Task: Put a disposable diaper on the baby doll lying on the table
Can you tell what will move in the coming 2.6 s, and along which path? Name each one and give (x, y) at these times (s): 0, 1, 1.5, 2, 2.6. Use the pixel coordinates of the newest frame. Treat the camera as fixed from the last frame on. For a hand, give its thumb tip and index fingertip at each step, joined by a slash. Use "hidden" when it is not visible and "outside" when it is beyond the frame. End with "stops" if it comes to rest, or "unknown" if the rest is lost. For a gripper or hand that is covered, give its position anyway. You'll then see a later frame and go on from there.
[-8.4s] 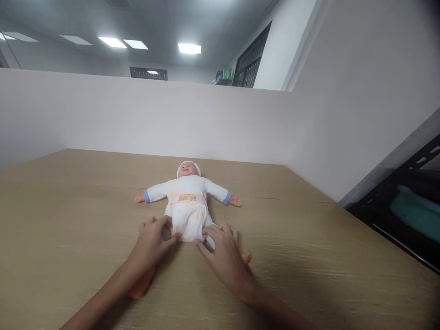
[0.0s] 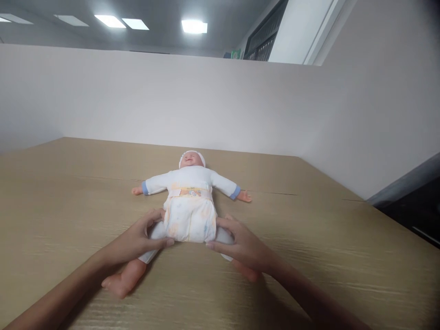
baby doll in white outfit: (191, 191) (191, 191) (191, 191) (193, 190) (201, 195)
white disposable diaper with orange print: (190, 214) (192, 213) (192, 213) (192, 213) (210, 222)
left hand: (174, 240)/(178, 216) (154, 230)/(156, 229) (156, 200)/(152, 192) (163, 185)/(164, 178) (168, 193)/(163, 190)
right hand: (208, 244)/(206, 236) (214, 234)/(213, 225) (227, 200)/(228, 189) (218, 187)/(218, 178) (223, 185)/(222, 178)

